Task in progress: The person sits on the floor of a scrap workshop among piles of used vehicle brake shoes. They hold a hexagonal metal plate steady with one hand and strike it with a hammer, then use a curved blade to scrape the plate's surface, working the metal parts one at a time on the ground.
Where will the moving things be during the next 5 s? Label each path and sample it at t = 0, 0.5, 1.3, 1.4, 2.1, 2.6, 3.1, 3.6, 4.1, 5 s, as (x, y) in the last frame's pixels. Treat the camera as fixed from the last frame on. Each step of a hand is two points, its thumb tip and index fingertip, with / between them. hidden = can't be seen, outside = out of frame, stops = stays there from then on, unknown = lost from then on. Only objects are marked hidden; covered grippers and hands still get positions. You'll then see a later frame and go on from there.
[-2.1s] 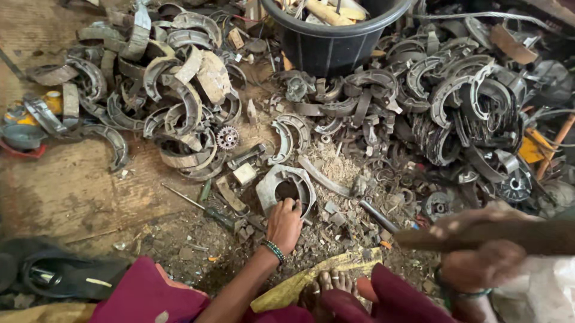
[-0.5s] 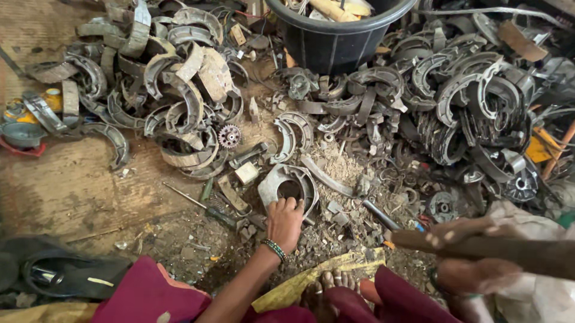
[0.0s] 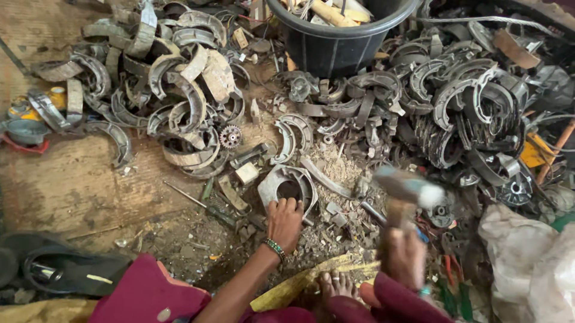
hammer with wooden handle: (402, 202) (338, 214) (340, 214) (344, 216) (356, 244) stops
left hand: (300, 210)/(303, 199) (301, 210)/(302, 200) (299, 212)/(300, 198) (300, 210)/(301, 198) (295, 204)/(298, 193) (306, 246)/(296, 244) (347, 295)/(337, 286) (321, 312)/(311, 303) (326, 321)/(317, 312) (304, 221)/(306, 194)
right hand: (396, 225)/(389, 223) (346, 235)/(355, 225) (337, 239)/(349, 224) (342, 242)/(350, 237) (369, 247)/(371, 244) (441, 274)/(424, 265) (387, 260)/(373, 253) (394, 274)/(377, 265) (390, 285)/(374, 274) (358, 210)/(369, 188)

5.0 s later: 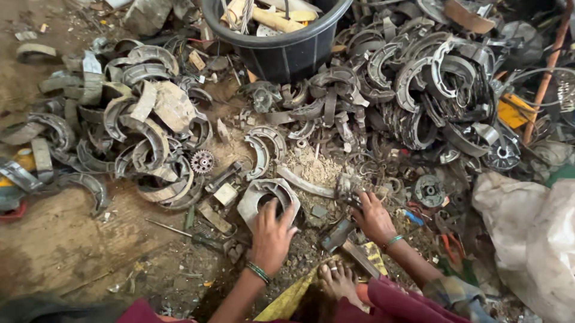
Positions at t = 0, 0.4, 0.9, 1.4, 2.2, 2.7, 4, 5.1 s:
long curved blade: (323, 192) (323, 192) (323, 192) (327, 194) (317, 178) (287, 198) (473, 223) (450, 123)
curved brake shoe with brown lining: (282, 191) (282, 191) (287, 192) (283, 192) (263, 194) stops
small grey metal piece: (344, 187) (343, 182) (369, 176) (377, 180) stops
left hand: (295, 227)/(292, 200) (293, 235)/(293, 206) (291, 229)/(288, 203) (289, 221)/(283, 199) (248, 188)/(247, 182) (265, 199)/(251, 184) (269, 197)/(264, 183) (270, 197)/(266, 183)
right hand: (347, 206)/(354, 182) (344, 200)/(334, 185) (401, 171)/(405, 163) (360, 211)/(369, 197) (337, 236)/(340, 229) (318, 256)/(324, 242) (419, 203)/(410, 188) (413, 165)/(402, 167)

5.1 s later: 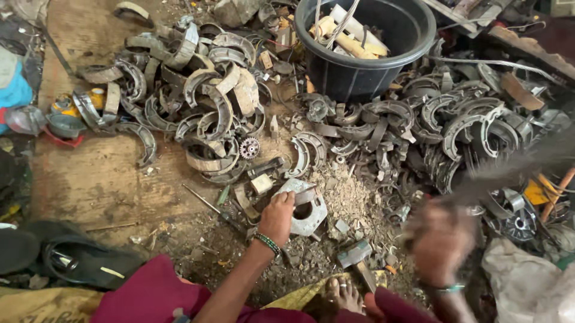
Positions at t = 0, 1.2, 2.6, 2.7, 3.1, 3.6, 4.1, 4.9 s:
long curved blade: (508, 170) (400, 162) (536, 193) (552, 239) (366, 162) (321, 185) (514, 247) (318, 187)
right hand: (443, 207)/(431, 207) (389, 216)/(385, 222) (458, 209)/(440, 210) (486, 229)/(473, 219) (367, 214)/(361, 223) (340, 235)/(337, 218) (396, 223)/(402, 214) (334, 235)/(344, 217)

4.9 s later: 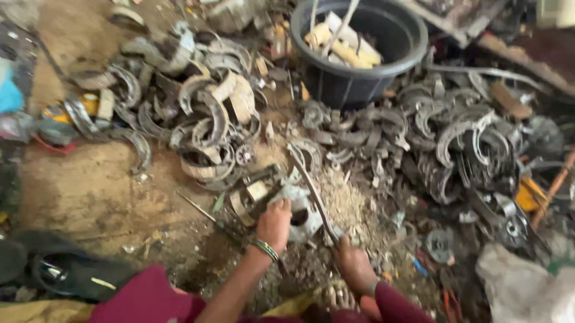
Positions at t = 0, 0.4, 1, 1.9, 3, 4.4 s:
long curved blade: (314, 193) (542, 232) (539, 221) hidden (540, 241) (500, 248)
right hand: (329, 241)/(339, 223) (455, 225)/(470, 206) (451, 216)/(451, 206) (342, 235)/(351, 214) (444, 225)/(432, 217) (392, 238)/(388, 226)

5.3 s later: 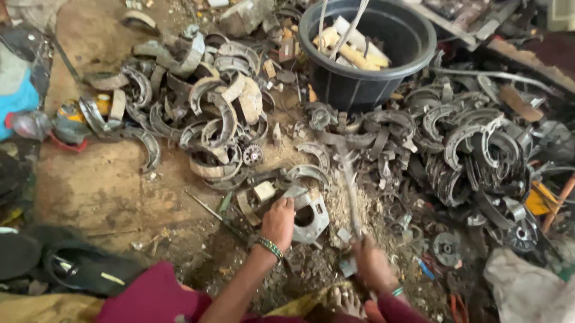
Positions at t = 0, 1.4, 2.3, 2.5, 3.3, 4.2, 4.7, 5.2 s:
long curved blade: (350, 190) (440, 156) (387, 195) (356, 204) (324, 225) stops
curved brake shoe with brown lining: (304, 199) (305, 203) (304, 204) (302, 201) (305, 197) (278, 182) (277, 190) (278, 195)
left hand: (296, 206)/(294, 196) (294, 209)/(293, 199) (291, 208)/(291, 200) (289, 205)/(289, 199) (304, 214)/(296, 195) (285, 192)/(279, 174) (290, 196)/(279, 178) (282, 191)/(274, 177)
right hand: (353, 238)/(356, 244) (397, 222)/(396, 221) (361, 247)/(356, 233) (349, 251)/(354, 242) (321, 266)/(324, 261) stops

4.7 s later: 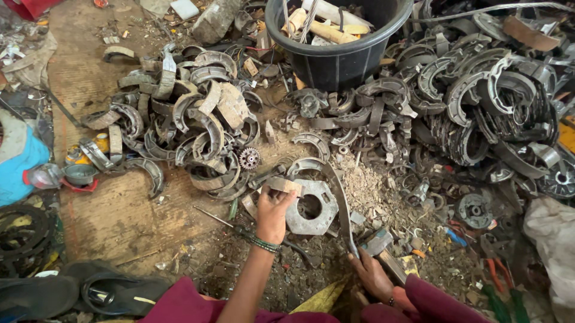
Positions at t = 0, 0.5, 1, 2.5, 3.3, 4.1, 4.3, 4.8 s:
long curved blade: (343, 208) (344, 208) (344, 206) (528, 147) (387, 152) (347, 169) (486, 122) (390, 140)
curved brake shoe with brown lining: (282, 186) (284, 190) (292, 183) (303, 187) (302, 187) (296, 186) (305, 187) (303, 188)
left hand: (296, 189)/(283, 174) (287, 185)/(277, 173) (287, 181)/(286, 178) (301, 182)/(300, 176) (300, 185)/(298, 182) (297, 184)/(297, 180) (305, 187)/(304, 181) (303, 188)/(295, 188)
right hand: (348, 252)/(350, 247) (349, 251)/(352, 244) (349, 250)/(352, 243) (434, 207)/(424, 199) (370, 224)/(372, 215) (365, 222)/(374, 216) (407, 209)/(402, 206) (391, 211)/(390, 213)

